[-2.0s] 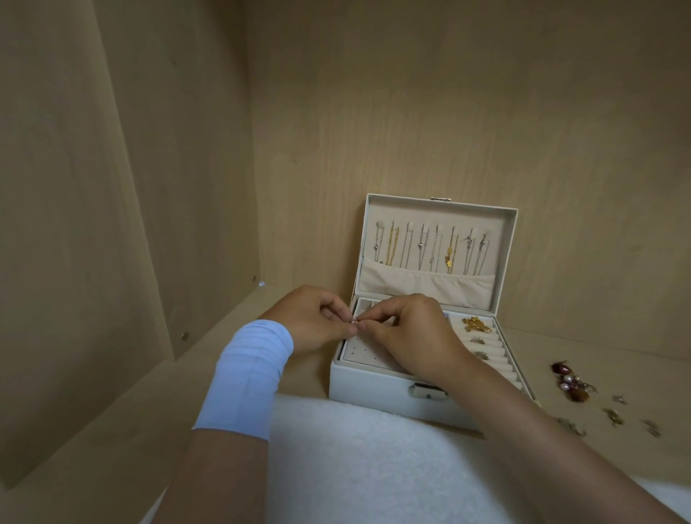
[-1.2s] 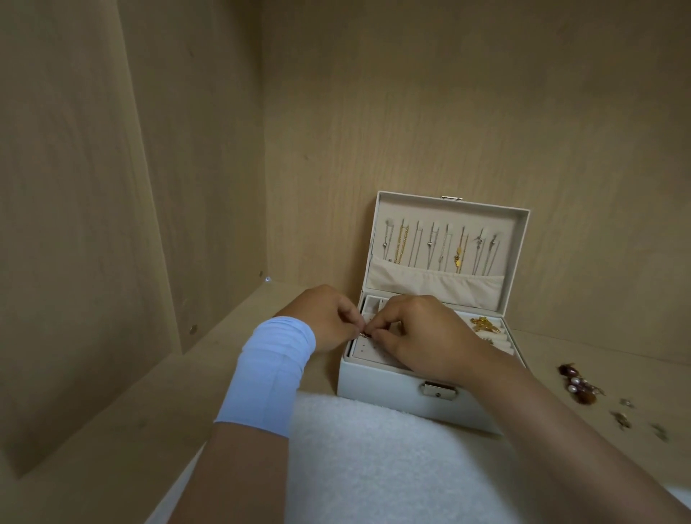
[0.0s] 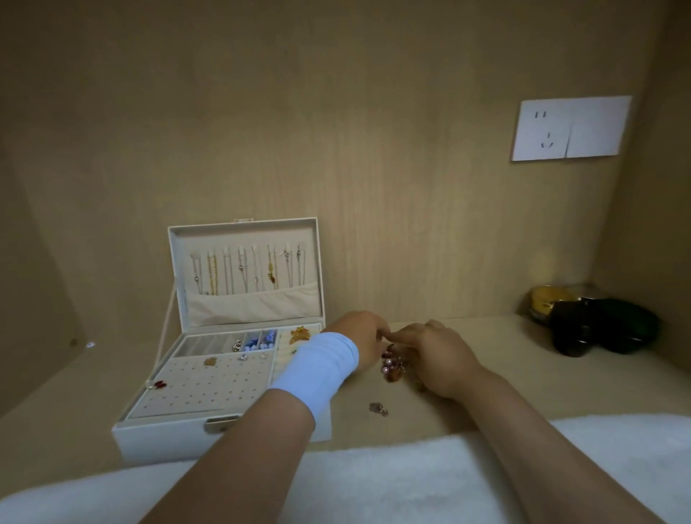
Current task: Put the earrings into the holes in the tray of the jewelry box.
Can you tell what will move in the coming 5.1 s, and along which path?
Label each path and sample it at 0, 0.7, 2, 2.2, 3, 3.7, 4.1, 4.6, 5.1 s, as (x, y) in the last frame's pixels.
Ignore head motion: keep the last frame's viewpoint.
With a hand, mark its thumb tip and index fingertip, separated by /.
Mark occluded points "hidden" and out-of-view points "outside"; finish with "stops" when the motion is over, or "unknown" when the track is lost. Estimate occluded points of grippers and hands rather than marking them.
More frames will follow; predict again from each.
large red and amber bead earrings: (393, 370) (398, 373) (304, 326) (228, 323) (197, 340) (204, 341) (206, 344) stops
left hand: (384, 340)/(390, 333) (390, 359)/(390, 357) (213, 293)/(216, 326) (170, 294)/(169, 337) (187, 318)/(186, 308) (192, 337)/(202, 323) (190, 335)/(207, 332) (180, 321)/(199, 315) (203, 338)/(223, 329)
right hand: (405, 349)/(384, 338) (411, 354)/(399, 359) (306, 308)/(289, 310) (234, 310)/(227, 301) (204, 315)/(205, 321) (203, 326)/(211, 329) (204, 330)/(214, 336) (211, 338)/(217, 339) (220, 334)/(214, 342)

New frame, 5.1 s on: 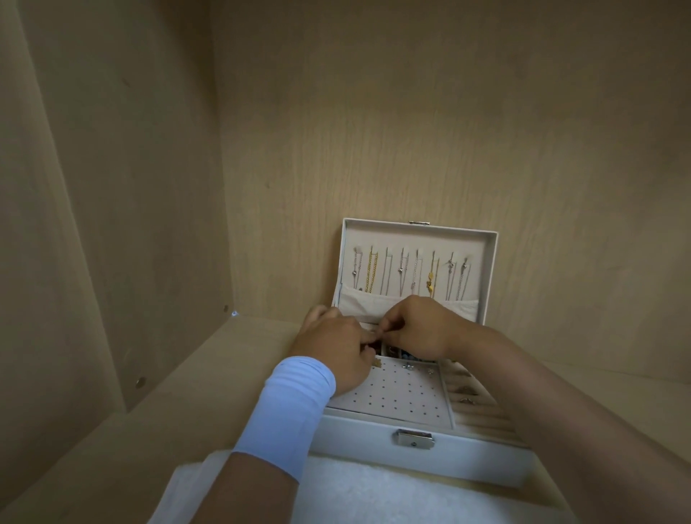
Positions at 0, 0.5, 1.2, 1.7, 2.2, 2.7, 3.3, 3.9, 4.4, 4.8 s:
red earring with pearl: hidden (572, 420) (572, 420) (594, 435) (589, 426) (589, 425) (585, 430) (512, 363) (411, 328) (368, 313)
red earring with pearl: hidden (578, 422) (569, 421) (592, 432) (580, 419) (577, 406) (570, 411) (442, 375) (418, 394) (418, 394)
left hand: (374, 337)/(384, 331) (450, 338)/(457, 327) (564, 417)/(569, 424) (613, 446)/(594, 433) (573, 408)/(577, 415) (580, 402)/(578, 395) (575, 411)/(574, 407) (446, 382)/(451, 374) (404, 332)/(405, 325) (368, 317)/(368, 308)
right hand: (381, 335)/(374, 342) (544, 342)/(531, 341) (589, 427)/(574, 418) (608, 432)/(593, 414) (624, 432)/(595, 416) (595, 416)/(585, 406) (587, 418)/(577, 423) (507, 359)/(505, 357) (408, 330)/(399, 296) (367, 325)/(355, 300)

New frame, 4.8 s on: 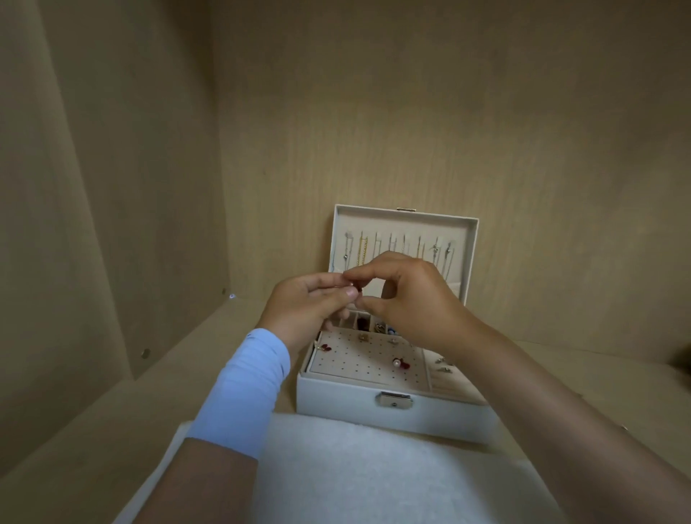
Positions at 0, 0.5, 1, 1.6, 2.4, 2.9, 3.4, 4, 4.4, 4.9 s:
red earring with pearl: (355, 287) (349, 303) (343, 345) (344, 348) stops
red earring with pearl: (401, 363) (401, 363) (401, 363) (401, 363) (369, 309) (361, 299) (364, 304) (356, 347) (356, 352) (356, 353)
left hand: (356, 292)/(356, 285) (344, 301)/(354, 310) (325, 339)/(337, 336) (354, 346)/(361, 345) (369, 313)/(371, 296) (361, 291)/(364, 296) (363, 308)/(367, 303) (352, 345)/(355, 344) stops
right hand: (355, 300)/(344, 277) (354, 306)/(347, 300) (342, 349)/(335, 344) (397, 331)/(386, 338) (375, 302)/(369, 297) (366, 303)/(360, 293) (367, 308)/(363, 301) (359, 346)/(357, 342) (361, 355)/(354, 353) (365, 352)/(355, 351)

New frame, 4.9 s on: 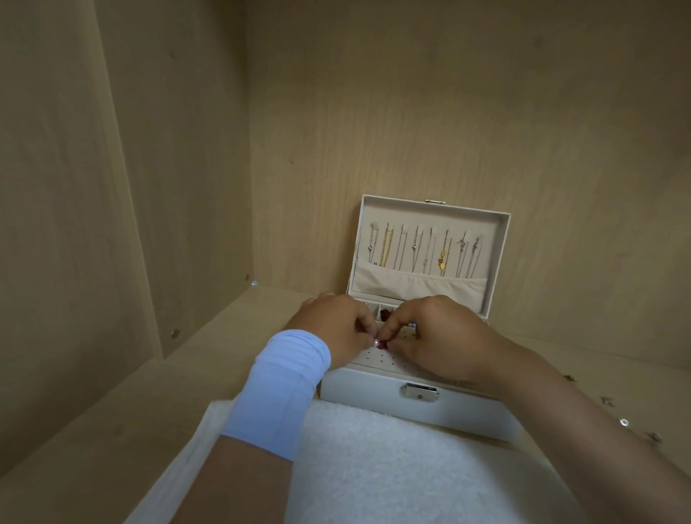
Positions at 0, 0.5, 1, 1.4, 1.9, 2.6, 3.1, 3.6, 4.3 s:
silver hoop earrings: (570, 424) (570, 424) (570, 424) (576, 430) (599, 394) (388, 294) (368, 297) (367, 293) (362, 299)
left hand: (375, 332)/(378, 334) (441, 330)/(446, 326) (584, 408)/(582, 394) (563, 418)/(563, 419) (577, 379)/(585, 382) (381, 299)/(389, 295) (361, 300)/(365, 299) (366, 287)/(366, 287) (357, 295)/(369, 292)
right hand: (389, 343)/(379, 342) (518, 333)/(507, 334) (625, 402)/(597, 389) (590, 396)/(573, 381) (596, 386)/(594, 393) (472, 317)/(466, 317) (372, 300)/(374, 307) (371, 290)/(368, 286) (377, 296)/(366, 288)

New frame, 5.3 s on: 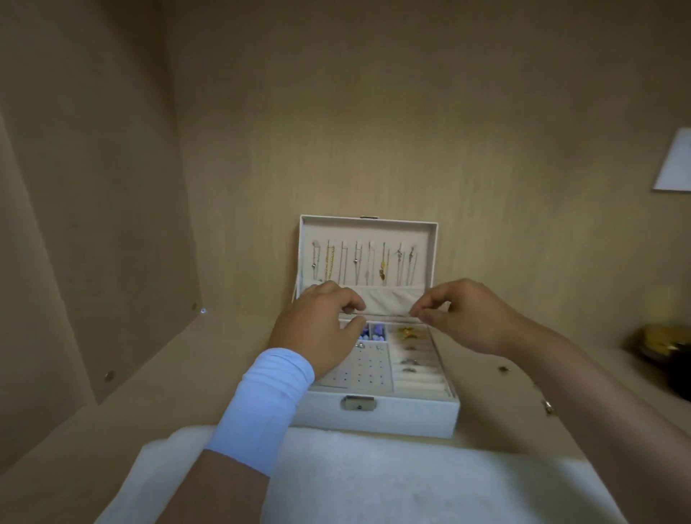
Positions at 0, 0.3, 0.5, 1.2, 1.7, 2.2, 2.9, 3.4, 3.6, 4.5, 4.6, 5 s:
small silver stud earring: hidden (549, 389) (548, 387) (542, 378) (538, 373) (536, 352) (476, 345) (381, 294) (360, 299) (358, 344) (356, 346) (377, 313)
left hand: (362, 314)/(367, 307) (466, 340)/(471, 339) (511, 341)/(514, 338) (505, 375)/(516, 379) (523, 384)/(536, 376) (529, 350)/(536, 348) (470, 340)/(475, 335) (378, 306)/(380, 291) (355, 304)/(359, 292) (334, 336)/(347, 337) (330, 342)/(344, 346) (333, 340)/(347, 344)
right hand: (417, 311)/(410, 316) (540, 353)/(523, 354) (559, 374)/(538, 368) (555, 387)/(535, 388) (540, 370)/(535, 377) (537, 345)/(529, 342) (474, 353)/(483, 350) (383, 290)/(381, 292) (368, 299)/(361, 292) (358, 346)/(357, 343) (354, 347)/(354, 346) (378, 314)/(375, 313)

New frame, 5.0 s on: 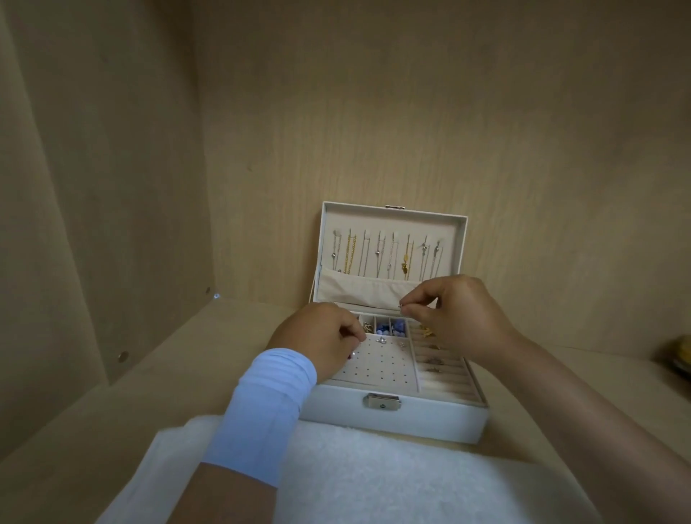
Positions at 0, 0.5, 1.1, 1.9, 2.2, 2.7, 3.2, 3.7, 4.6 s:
small silver stud earring: (402, 308) (380, 341) (383, 344) (385, 343) (382, 343) (382, 343) (382, 343) (382, 343) hidden
gold star stud earring: (527, 399) (527, 399) (527, 399) (527, 399) (527, 399) (527, 399) (532, 399) (541, 359) hidden
gold crystal earring: (579, 422) (579, 422) (579, 422) (579, 422) (579, 422) (579, 422) (577, 427) (543, 388) (410, 339)
left hand: (354, 333)/(368, 338) (356, 333)/(367, 340) (358, 329)/(370, 335) (381, 332)/(392, 334) (368, 317)/(381, 318) (531, 355)/(544, 361) (522, 392)/(532, 397) (533, 360)/(544, 362) (397, 362)/(409, 343)
right hand: (403, 308)/(399, 307) (386, 336)/(382, 336) (387, 336)/(380, 338) (390, 331)/(382, 337) (430, 321)/(422, 325) (578, 377)/(558, 371) (592, 430)/(576, 420) (552, 391)/(549, 393) (415, 342)/(410, 332)

